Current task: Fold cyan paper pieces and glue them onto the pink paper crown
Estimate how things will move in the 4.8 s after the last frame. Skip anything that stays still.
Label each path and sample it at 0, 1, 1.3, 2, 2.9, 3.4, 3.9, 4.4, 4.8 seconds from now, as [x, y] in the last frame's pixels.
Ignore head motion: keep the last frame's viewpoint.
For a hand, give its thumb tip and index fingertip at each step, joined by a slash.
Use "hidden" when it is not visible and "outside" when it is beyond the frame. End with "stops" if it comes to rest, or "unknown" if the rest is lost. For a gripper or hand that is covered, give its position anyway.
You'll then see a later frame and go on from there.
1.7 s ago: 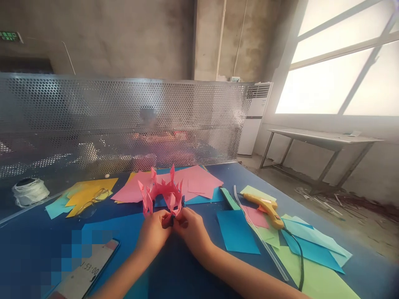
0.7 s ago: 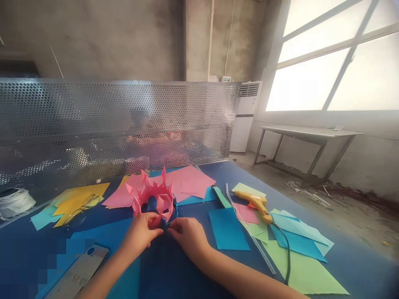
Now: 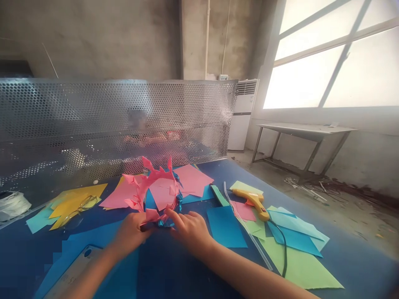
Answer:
pink paper crown with cyan trim: [156, 193] [173, 191] [180, 191] [172, 194] [170, 194] [155, 190] [153, 190] stops
left hand: [157, 227]/[161, 226] [157, 221]/[169, 212] [157, 218]/[142, 211] [172, 233]/[166, 222] [172, 222]/[167, 208] [152, 206]/[149, 209] [146, 210]/[145, 210] stops
right hand: [170, 226]/[165, 212] [173, 219]/[169, 216] [176, 219]/[172, 217] [173, 227]/[166, 223] [169, 226]/[165, 220] [176, 219]/[186, 217] [181, 217]/[188, 222] [181, 226]/[188, 228] [178, 223]/[183, 225]

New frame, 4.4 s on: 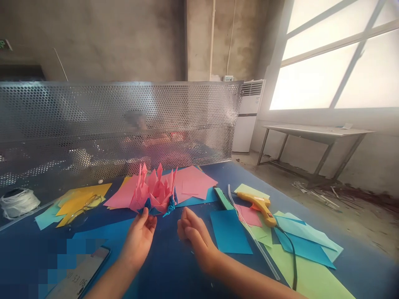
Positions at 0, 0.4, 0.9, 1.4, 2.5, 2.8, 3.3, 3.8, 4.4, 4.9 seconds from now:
pink paper crown with cyan trim: [155, 193] [154, 193] [153, 192] [150, 194] [158, 196] [155, 201] [155, 203] [153, 205] [152, 205] [137, 187]
left hand: [147, 212]/[146, 211] [148, 213]/[147, 211] [142, 210]/[145, 208] [146, 207]/[144, 209] [146, 203]/[157, 200] [149, 204]/[159, 199] [155, 209]/[156, 214] [157, 210]/[158, 211] [160, 214]/[160, 213] [134, 194]/[132, 191]
right hand: [184, 229]/[191, 231] [181, 226]/[186, 228] [176, 217]/[187, 221] [177, 223]/[180, 226] [193, 175]/[192, 169] [160, 200]/[155, 198] [159, 201]/[162, 203] [158, 205]/[160, 206] [160, 203]/[160, 206] [181, 187]/[181, 184]

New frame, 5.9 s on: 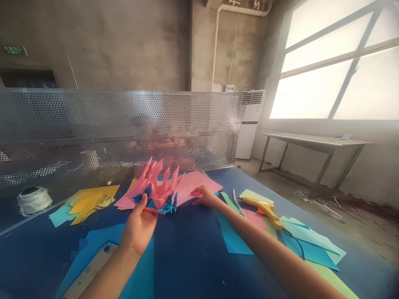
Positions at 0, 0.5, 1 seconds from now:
pink paper crown with cyan trim: [156, 190] [151, 185] [147, 183]
large cyan paper sheet: [203, 202] [187, 184] [190, 183]
stack of pink paper sheets: [194, 184] [187, 176] hidden
left hand: [145, 194]/[147, 183] [138, 190]/[140, 177] [123, 188]/[130, 178]
right hand: [193, 196]/[193, 191] [193, 189]/[191, 183] [195, 173]/[195, 169]

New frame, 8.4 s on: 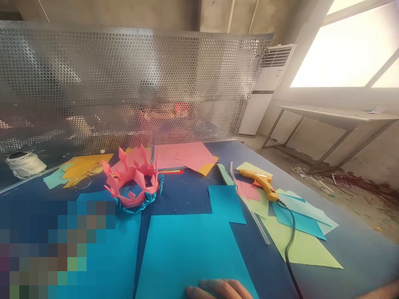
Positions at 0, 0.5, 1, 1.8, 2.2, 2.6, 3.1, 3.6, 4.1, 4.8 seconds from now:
large cyan paper sheet: hidden hidden [192, 262] [196, 218] [195, 222] [192, 227] [194, 228] [194, 230] [196, 225] [197, 224]

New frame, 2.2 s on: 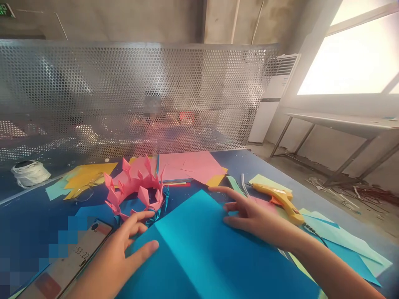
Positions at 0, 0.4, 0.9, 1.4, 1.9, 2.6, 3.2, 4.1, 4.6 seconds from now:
large cyan paper sheet: [206, 253] [200, 257] [203, 258] [202, 260] [205, 254] [207, 252] [213, 252] [219, 248] [220, 250]
cyan paper half sheet: hidden hidden hidden hidden hidden hidden [137, 247] [146, 246] [143, 246]
left hand: [154, 232]/[153, 214] [169, 269]/[176, 247] [169, 250]/[179, 231] [168, 248]/[180, 228] [179, 247]/[179, 222] [171, 245]/[181, 221] [178, 251]/[185, 227] [181, 283]/[190, 233] [182, 297]/[192, 248]
right hand: [225, 218]/[212, 192] [221, 211]/[218, 214] [222, 226]/[217, 226] [226, 237]/[223, 233] [223, 219]/[220, 221] [226, 228]/[224, 228] [230, 232]/[227, 230] [243, 237]/[237, 231] [254, 246]/[245, 240]

